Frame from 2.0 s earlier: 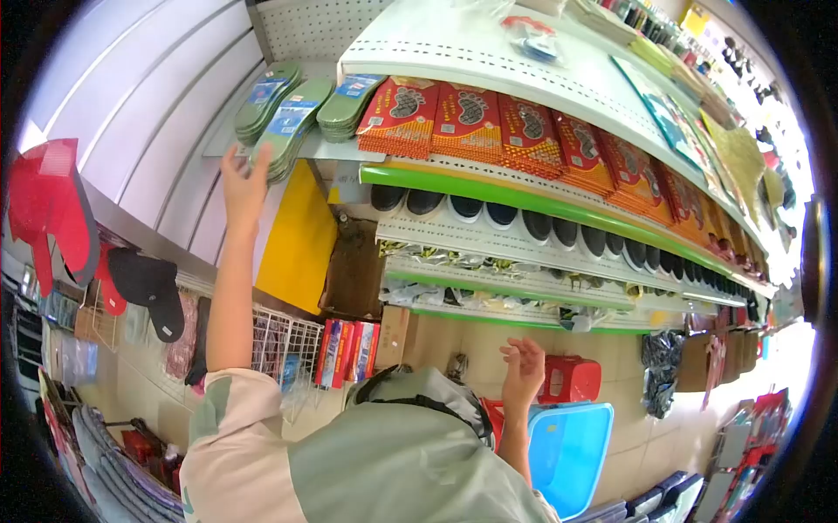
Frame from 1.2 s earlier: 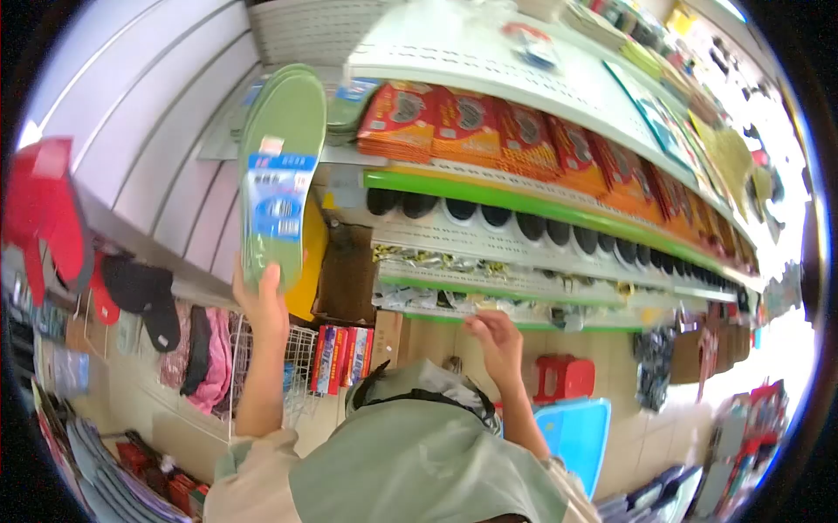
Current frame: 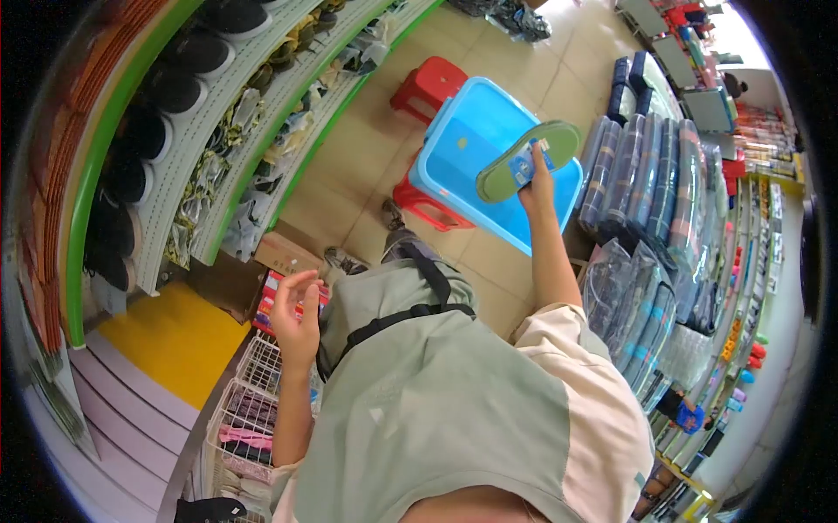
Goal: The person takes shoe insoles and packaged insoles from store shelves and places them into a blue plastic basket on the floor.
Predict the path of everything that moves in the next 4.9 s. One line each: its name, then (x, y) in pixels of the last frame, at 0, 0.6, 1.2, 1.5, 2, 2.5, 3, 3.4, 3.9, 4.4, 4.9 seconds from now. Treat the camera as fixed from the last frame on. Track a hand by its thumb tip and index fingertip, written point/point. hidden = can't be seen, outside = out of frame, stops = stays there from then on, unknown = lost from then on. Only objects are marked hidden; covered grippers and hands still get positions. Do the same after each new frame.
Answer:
stack of green insoles: (526, 162) (468, 133) (451, 134) (447, 136) (445, 147) stops
stack of green insoles: (37, 356) (37, 356) (37, 356) (37, 356) (37, 356) (37, 356) (32, 349) (50, 395) (60, 427) (141, 378) (178, 348)
left hand: (313, 286)/(312, 275) (382, 252)/(377, 251) (397, 260)/(390, 260) (398, 253)/(389, 251) (292, 285)/(277, 284) (69, 383)/(49, 399) (54, 349)/(33, 356) (78, 393)/(58, 404) (93, 426)/(78, 446) (214, 425)/(181, 421) (230, 417)/(202, 371)
right hand: (535, 146)/(527, 142) (450, 148)/(449, 151) (438, 149)/(437, 155) (431, 154)/(433, 160) (458, 169)/(457, 169) (491, 142)/(493, 142) (510, 139)/(516, 134) (480, 109)/(488, 99) (277, 194)/(273, 191) (183, 432)/(151, 387) (196, 381)/(179, 338)

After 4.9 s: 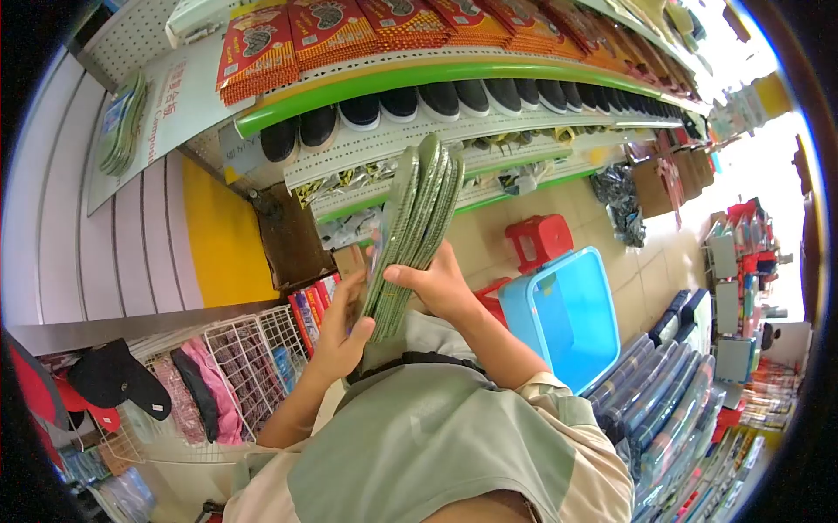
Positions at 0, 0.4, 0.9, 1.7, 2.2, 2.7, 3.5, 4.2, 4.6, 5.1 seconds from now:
stack of green insoles: (414, 235) (410, 239) (396, 237) (458, 231) (611, 280) (563, 294) (546, 282) stops
left hand: (378, 322)/(366, 272) (378, 305)/(371, 275) (402, 327)/(381, 277) (430, 290)/(404, 256) (504, 290)/(499, 252) (534, 293)/(525, 284) (534, 305)/(522, 284) (515, 282)/(506, 270) (420, 177)/(413, 162) (137, 140)/(100, 146)
right hand: (385, 270)/(385, 233) (384, 275)/(381, 233) (374, 282)/(375, 237) (425, 284)/(448, 227) (602, 283)/(601, 279) (554, 294)/(551, 297) (531, 284)/(531, 286) (538, 300)/(541, 309) (565, 299)/(568, 306) (600, 269)/(603, 272)

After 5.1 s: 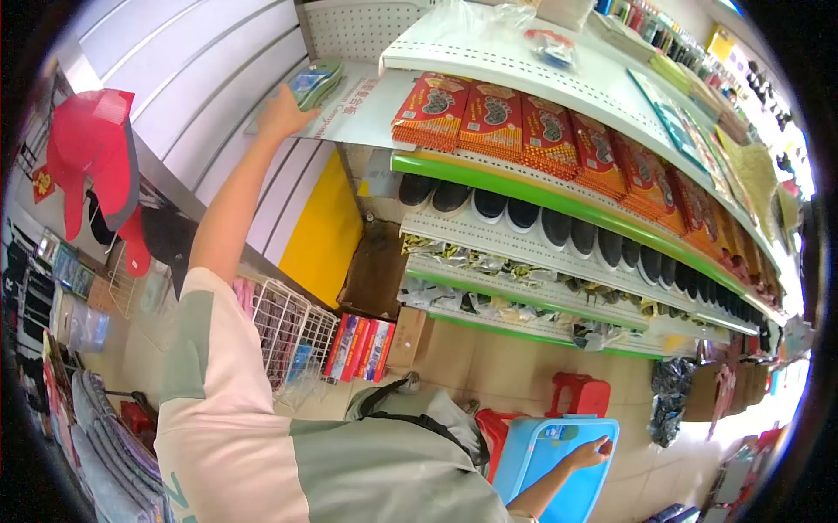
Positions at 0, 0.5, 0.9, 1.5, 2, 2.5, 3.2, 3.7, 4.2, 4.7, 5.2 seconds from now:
stack of green insoles: (312, 86) (314, 89) (302, 104) (305, 170) (486, 343) (530, 378) (614, 450) (575, 444) (573, 434) (570, 434) (565, 434)
left hand: (316, 113)/(286, 94) (305, 120)/(293, 89) (298, 147)/(282, 109) (309, 239)/(270, 197) (433, 393)/(435, 338) (456, 406)/(472, 356) (540, 425)/(564, 390) (542, 434)/(547, 411) (544, 438)/(547, 418) (545, 441)/(546, 424) (549, 312)/(550, 299)
right hand: (608, 437)/(610, 443) (603, 439)/(607, 444) (608, 414)/(614, 415) (526, 353)/(529, 347) (448, 349)/(467, 320) (490, 380)/(508, 347) (597, 451)/(599, 449) (556, 444)/(556, 443) (554, 432)/(550, 433) (555, 431)/(547, 439) (552, 460)/(548, 461)

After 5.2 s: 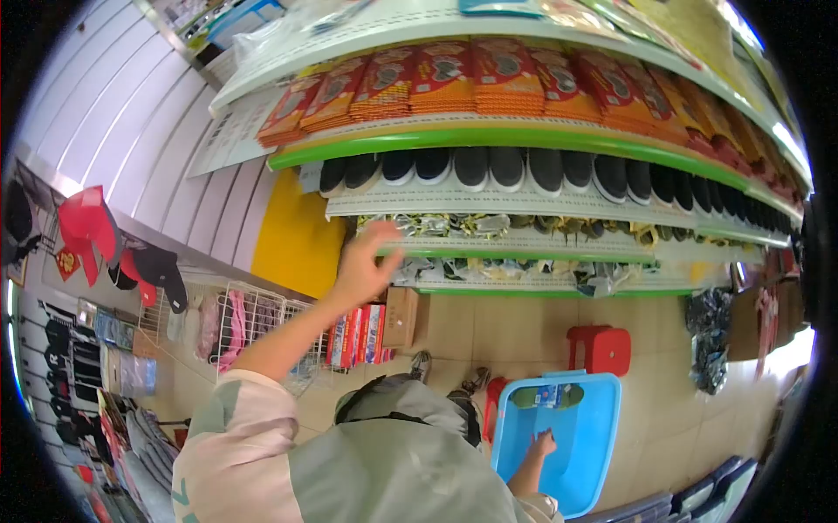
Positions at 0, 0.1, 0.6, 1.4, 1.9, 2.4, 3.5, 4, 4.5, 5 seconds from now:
stack of red and yellow insole packs: (289, 111) (289, 111) (298, 107) (296, 101) (256, 140) (245, 217) (265, 305) (551, 424) (533, 453) (522, 439)
left hand: (400, 252)/(398, 238) (335, 196)/(329, 182) (284, 143)/(276, 112) (272, 124)/(269, 96) (231, 193)/(219, 160) (232, 272)/(219, 246) (235, 230)/(264, 224) (356, 316)/(373, 315) (451, 401)/(455, 395) (464, 419)/(461, 418)
right hand: (551, 427)/(545, 429) (557, 432)/(552, 434) (567, 445)/(571, 447) (546, 451)/(552, 447) (462, 308)/(464, 303) (225, 208)/(241, 206) (280, 329)/(295, 309) (547, 437)/(567, 427) (528, 461)/(536, 455) (516, 447)/(529, 440)

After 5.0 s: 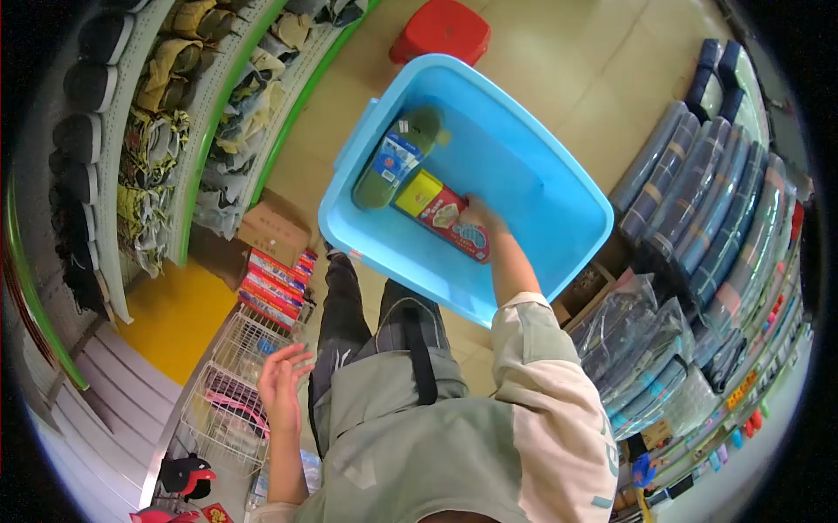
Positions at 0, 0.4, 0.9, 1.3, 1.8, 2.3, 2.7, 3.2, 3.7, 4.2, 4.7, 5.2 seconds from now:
stack of red and yellow insole packs: (36, 342) (36, 342) (36, 342) (36, 342) (34, 343) (29, 333) (58, 411) (91, 421) (137, 390) (489, 251) (503, 186) (495, 168)
left hand: (285, 361)/(294, 348) (295, 353)/(304, 344) (259, 366)/(266, 354) (114, 397)/(107, 392) (55, 359)/(35, 360) (43, 353)/(28, 350) (87, 423)/(66, 428) (131, 441)/(111, 445) (181, 438)/(162, 430) (211, 427)/(197, 419) (314, 405)/(304, 389) (344, 372)/(339, 356)
right hand: (454, 224)/(461, 198) (452, 226)/(463, 202) (468, 218)/(486, 206) (459, 215)/(476, 202) (380, 255)/(404, 236) (196, 313)/(204, 288) (95, 370)/(99, 354) (88, 425)/(86, 406) (159, 423)/(145, 380) (487, 278)/(517, 260) (500, 193)/(510, 176) (497, 176)/(510, 156)

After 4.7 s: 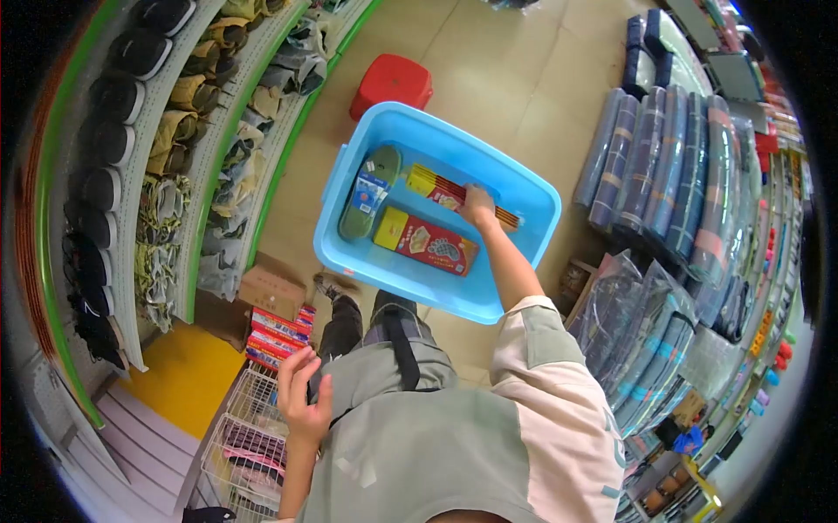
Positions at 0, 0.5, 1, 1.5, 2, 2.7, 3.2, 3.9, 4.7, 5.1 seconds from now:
stack of red and yellow insole packs: (461, 199) (453, 188) (450, 187) (453, 189) (452, 186) (440, 207) stops
stack of red and yellow insole packs: (36, 328) (36, 328) (36, 328) (36, 328) (36, 328) (36, 328) (34, 325) (36, 303) (86, 382) (107, 383)
left hand: (327, 375)/(317, 360) (350, 347)/(343, 332) (356, 340)/(352, 326) (359, 346)/(357, 333) (365, 351)/(363, 338) (216, 386)/(200, 378) unknown
right hand: (459, 206)/(465, 189) (456, 195)/(464, 176) (458, 197)/(467, 177) (457, 207)/(454, 207) (466, 199)/(459, 197) (443, 206)/(440, 205) (332, 233)/(336, 215) (194, 295)/(196, 277) (73, 414)/(80, 398) (111, 436)/(97, 399)

